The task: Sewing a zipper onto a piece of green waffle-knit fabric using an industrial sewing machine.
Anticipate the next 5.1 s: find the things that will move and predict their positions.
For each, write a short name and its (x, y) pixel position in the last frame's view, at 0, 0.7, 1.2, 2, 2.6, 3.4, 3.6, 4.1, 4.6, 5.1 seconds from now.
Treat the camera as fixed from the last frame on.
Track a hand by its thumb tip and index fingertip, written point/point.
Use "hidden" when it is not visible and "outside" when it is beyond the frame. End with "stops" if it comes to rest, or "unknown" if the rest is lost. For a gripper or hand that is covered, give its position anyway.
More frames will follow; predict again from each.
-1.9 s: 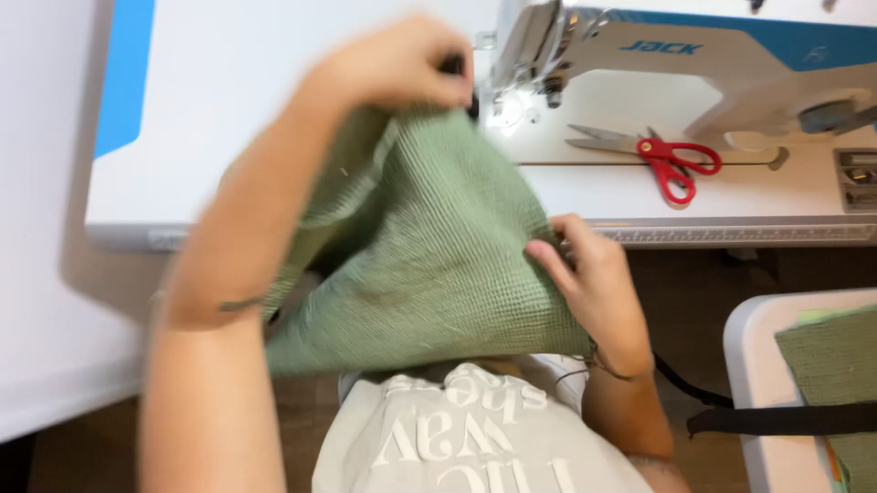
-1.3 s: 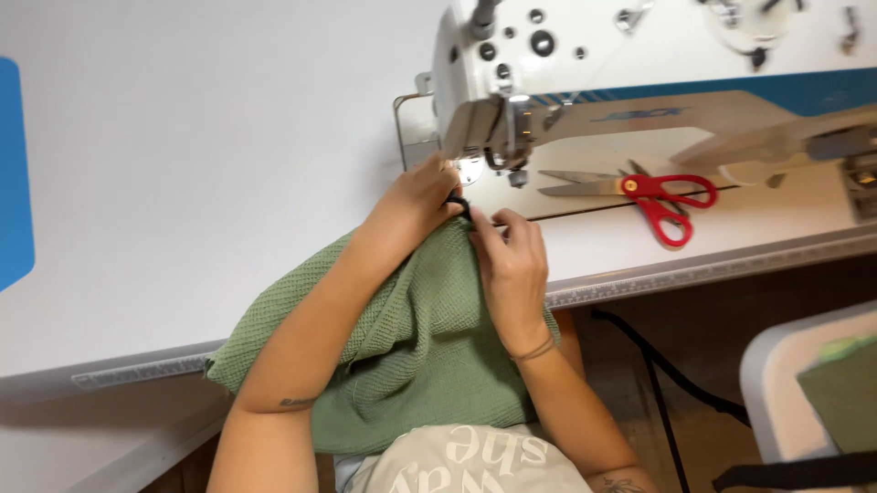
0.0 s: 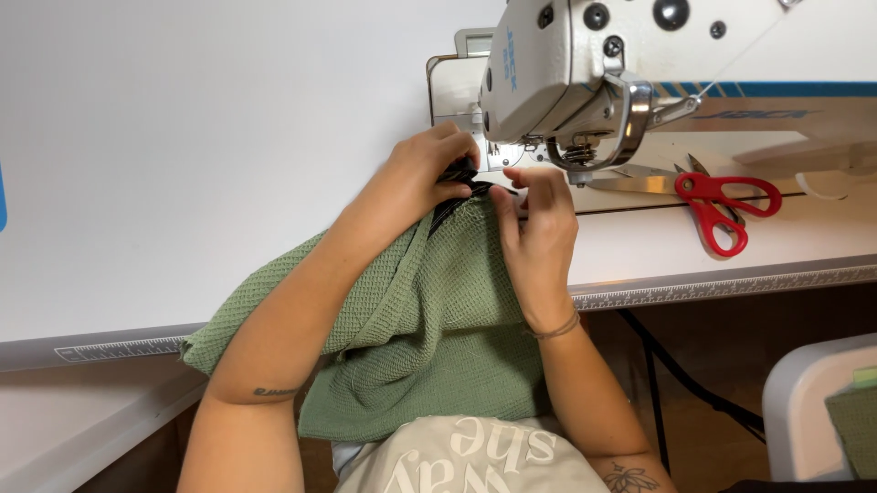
green waffle-knit fabric with black zipper: (404, 315) (400, 303) (399, 285) (384, 286) (350, 242) (344, 236) (340, 236) (331, 231) (333, 249) (339, 238)
left hand: (471, 194)/(472, 163) (465, 178)/(482, 179) (477, 149)/(461, 167) (477, 186)/(496, 155) (476, 169)/(485, 134) (472, 169)/(481, 130) (471, 173)/(476, 130) (468, 165)/(474, 140) (474, 184)/(485, 154) (477, 180)/(489, 150)
right hand: (498, 185)/(508, 179) (508, 225)/(491, 195) (487, 214)/(489, 173) (491, 213)/(499, 166) (486, 193)/(496, 150) (480, 193)/(493, 149) (479, 197)/(497, 157) (472, 212)/(491, 157) (474, 233)/(500, 174) (480, 229)/(502, 169)

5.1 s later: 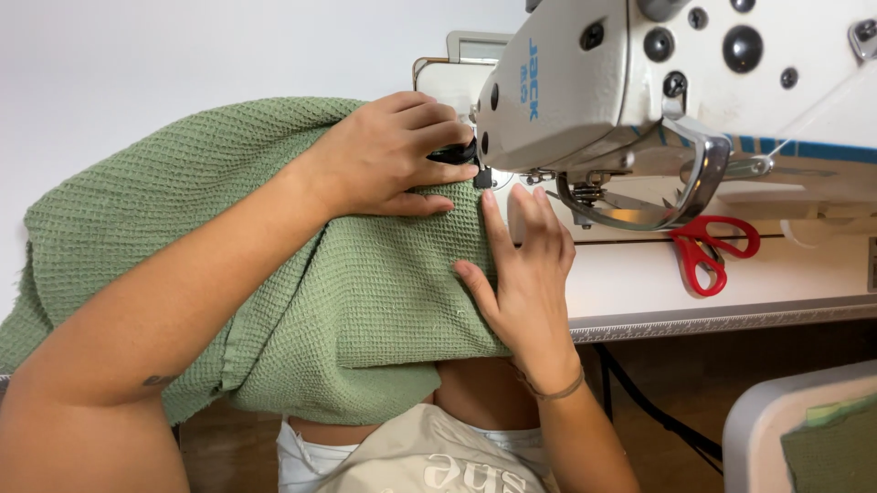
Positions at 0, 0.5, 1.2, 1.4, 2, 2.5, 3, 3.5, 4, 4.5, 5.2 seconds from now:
red-handled scissors: (685, 230) (679, 228) (671, 209) (671, 209) (671, 209) (671, 209) (671, 209) (666, 207) (661, 271) (544, 295) (532, 281)
left hand: (457, 207)/(473, 174) (451, 205)/(465, 161) (453, 198)/(467, 157) (454, 195)/(467, 156) (453, 200)/(469, 166) (459, 202)/(466, 174) (455, 196)/(467, 162) (446, 196)/(462, 158) (440, 211)/(450, 161) (466, 135)/(429, 114) (434, 173)/(430, 155)
right hand: (457, 262)/(486, 196) (685, 287)/(700, 253) (752, 245)/(814, 219) (753, 249)/(794, 231) (741, 248)/(748, 232) (728, 249)/(794, 228) (720, 256)/(800, 238) (671, 243)/(689, 204) (631, 324)/(703, 308) (552, 334)/(560, 339) (546, 314)/(557, 331)

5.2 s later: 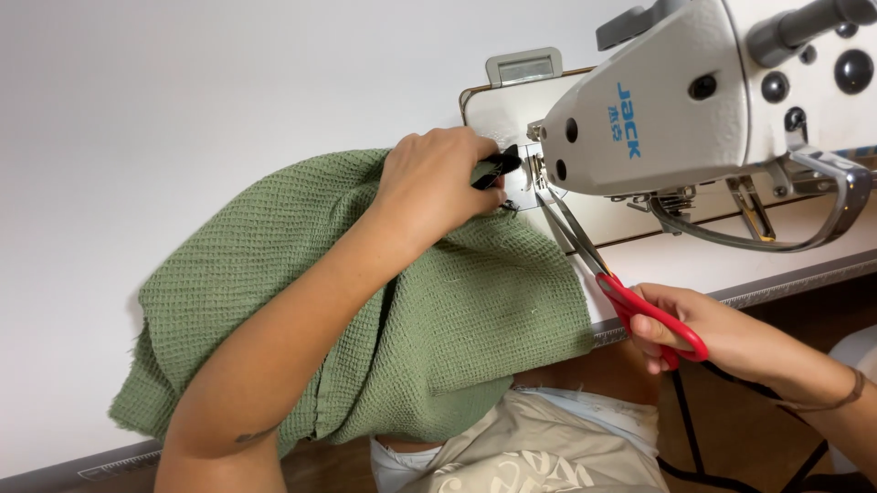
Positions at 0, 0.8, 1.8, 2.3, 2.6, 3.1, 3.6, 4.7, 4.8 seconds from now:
green waffle-knit fabric with black zipper: (377, 301) (389, 294) (315, 310) (285, 278) (296, 265) (293, 263) (298, 272) (294, 308) (290, 323)
red-handled scissors: (612, 290) (588, 256) (659, 220) stops
left hand: (495, 196)/(489, 179) (445, 200)/(476, 198) (450, 281)/(448, 294) (439, 325)/(459, 314) (440, 323)/(449, 312) (438, 332)/(456, 311) (412, 300)/(430, 290) (477, 286)/(469, 255) (495, 310)/(501, 245)
right hand: (632, 323)/(644, 337) (609, 299)/(625, 293) (522, 343)/(559, 319) (511, 334)/(506, 324) (516, 332)/(516, 331) (522, 305)/(513, 311) (512, 315)/(505, 323) (482, 312)/(531, 294) (514, 284)/(527, 285)

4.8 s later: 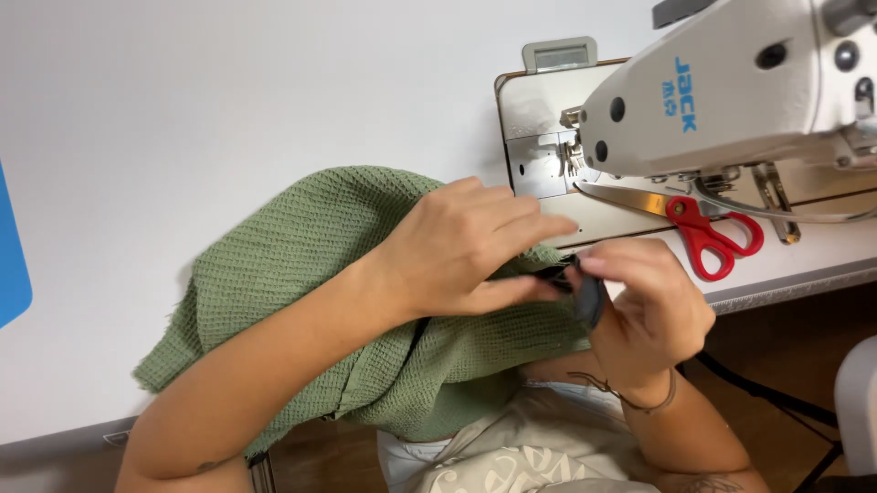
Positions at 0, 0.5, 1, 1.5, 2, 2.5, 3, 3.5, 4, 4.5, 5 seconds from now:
green waffle-knit fabric with black zipper: (363, 301) (365, 350) (346, 369) (347, 358) (346, 358) (350, 358) (364, 351) (377, 343) (380, 343) (383, 353) (381, 351)
left hand: (558, 288)/(565, 227) (511, 258)/(534, 244) (512, 240)/(478, 279) (527, 301)/(541, 263) (527, 283)/(529, 278) (509, 252)/(535, 260) (516, 239)/(548, 241) (512, 224)/(538, 238) (505, 220)/(530, 238) (541, 299)/(541, 295) (511, 316)/(507, 324)
right hand: (578, 263)/(592, 263) (640, 254)/(637, 233) (592, 291)/(598, 282) (587, 268)/(614, 255) (549, 267)/(556, 255) (533, 273)/(571, 276) (573, 270)/(626, 289) (570, 282)/(613, 264) (575, 290)/(609, 293) (600, 310)/(635, 321) (562, 335)/(599, 360)

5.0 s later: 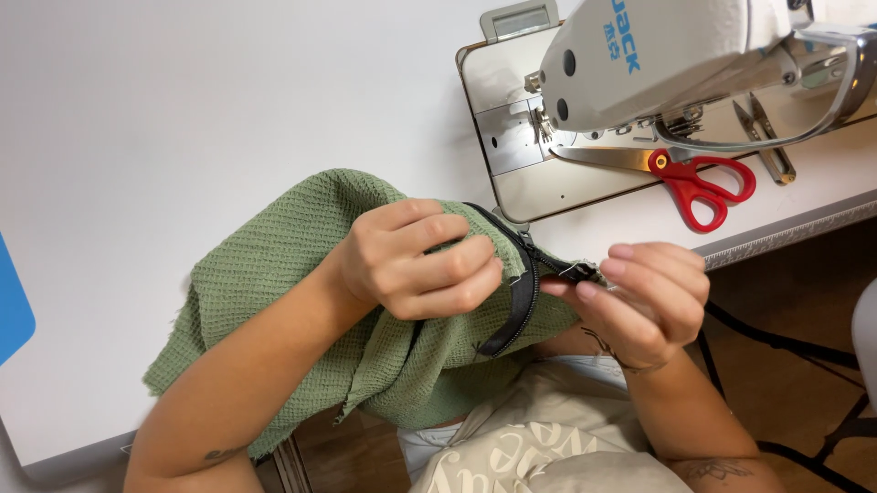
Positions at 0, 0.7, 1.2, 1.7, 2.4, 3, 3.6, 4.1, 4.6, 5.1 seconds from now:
green waffle-knit fabric with black zipper: (373, 312) (375, 314) (382, 309) (380, 303) (372, 305) (383, 308) (386, 312) (387, 313) (389, 296) (385, 282)
left hand: (490, 259)/(489, 270) (494, 254)/(516, 250) (511, 223)/(527, 224) (518, 254)/(526, 212) (495, 193)/(500, 167) (515, 265)/(517, 273) (521, 315)/(528, 311) (506, 307)/(514, 300) (508, 341)/(521, 317) (512, 350)/(520, 327)
right hand: (550, 280)/(586, 296) (557, 266)/(529, 292) (542, 232)/(517, 249) (529, 226)/(516, 231) (523, 215)/(545, 193) (585, 248)/(575, 231) (562, 255)/(601, 261) (532, 280)/(558, 258) (555, 271)/(583, 271) (589, 285)/(597, 297)

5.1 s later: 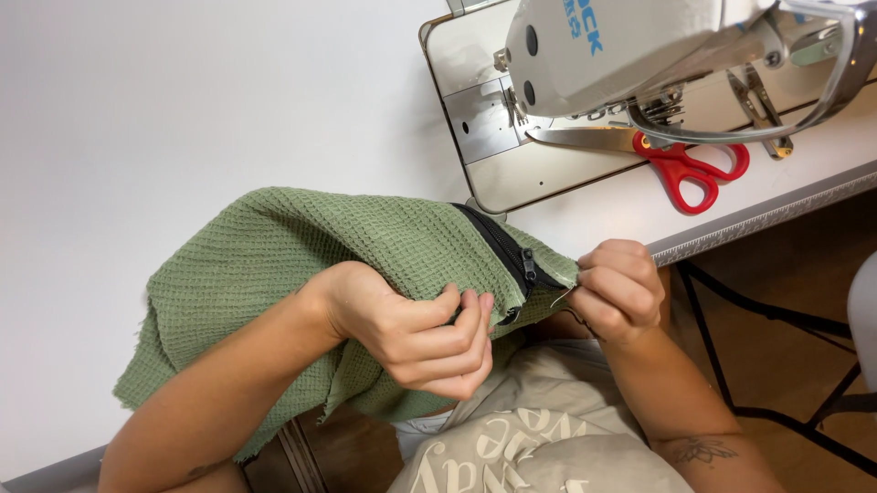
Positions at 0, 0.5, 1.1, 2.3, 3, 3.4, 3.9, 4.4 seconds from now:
green waffle-knit fabric with black zipper: (343, 294) (340, 295) (348, 309) (360, 344) (380, 326) (382, 324) (381, 318) (383, 381)
left hand: (474, 368)/(485, 340) (480, 322)/(482, 314) (462, 263)/(481, 245) (452, 197)/(430, 212) (445, 180)/(459, 187) (481, 204)/(481, 197) (464, 196)/(457, 182) (516, 287)/(498, 266)
right hand: (564, 286)/(573, 296) (508, 318)/(529, 268) (503, 243)/(507, 229) (505, 228)/(528, 224) (501, 198)/(535, 174) (506, 208)/(530, 169) (512, 212)/(533, 184) (531, 348)/(534, 332)

